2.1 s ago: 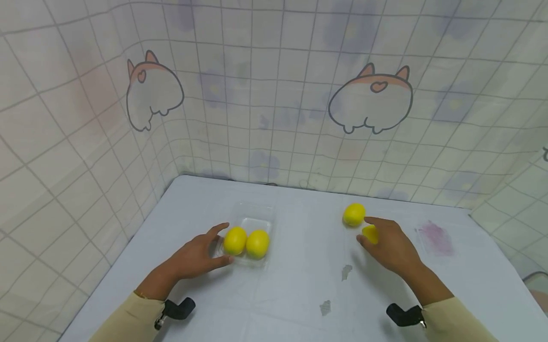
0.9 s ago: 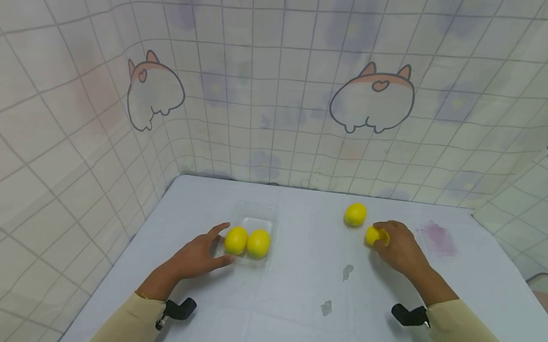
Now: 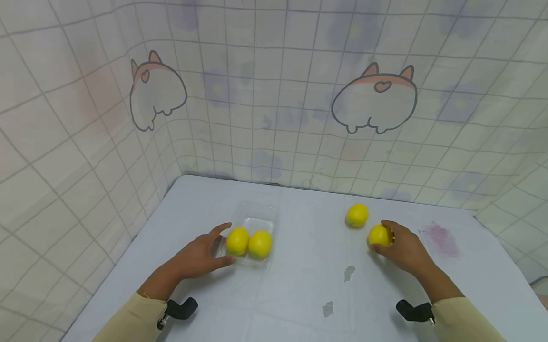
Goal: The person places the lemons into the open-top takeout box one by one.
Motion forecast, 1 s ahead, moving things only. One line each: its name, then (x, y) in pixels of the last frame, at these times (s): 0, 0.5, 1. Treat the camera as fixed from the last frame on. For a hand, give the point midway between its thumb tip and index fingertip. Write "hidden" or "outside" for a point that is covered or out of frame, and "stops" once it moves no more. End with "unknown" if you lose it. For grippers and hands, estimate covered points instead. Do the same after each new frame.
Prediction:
yellow lemon: (379, 237) (372, 236) (363, 232)
right hand: (372, 233) (364, 231) (356, 226)

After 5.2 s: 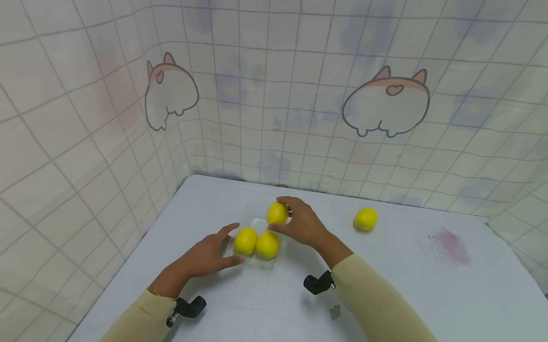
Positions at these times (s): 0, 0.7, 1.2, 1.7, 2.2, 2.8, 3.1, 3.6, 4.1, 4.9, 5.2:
yellow lemon: (277, 215) (264, 213) (258, 214) (257, 218) stops
right hand: (273, 211) (260, 210) (255, 211) (254, 213) (254, 215) (264, 211) (274, 210) (297, 211) (320, 213) (349, 215) (357, 214)

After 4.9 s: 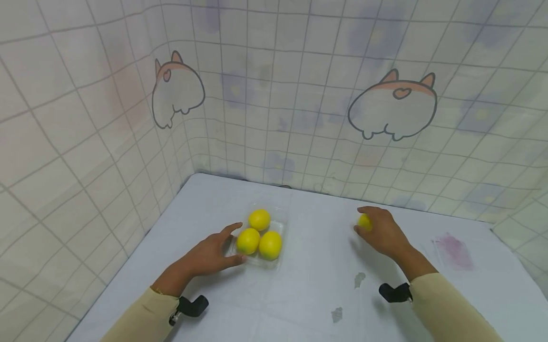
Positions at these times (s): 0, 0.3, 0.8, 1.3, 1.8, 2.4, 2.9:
yellow lemon: (366, 222) (369, 222) (369, 222) (367, 223) (354, 226) (334, 225) (320, 221)
right hand: (353, 217) (360, 216) (364, 217) (361, 218) (348, 221) (330, 221) (317, 217)

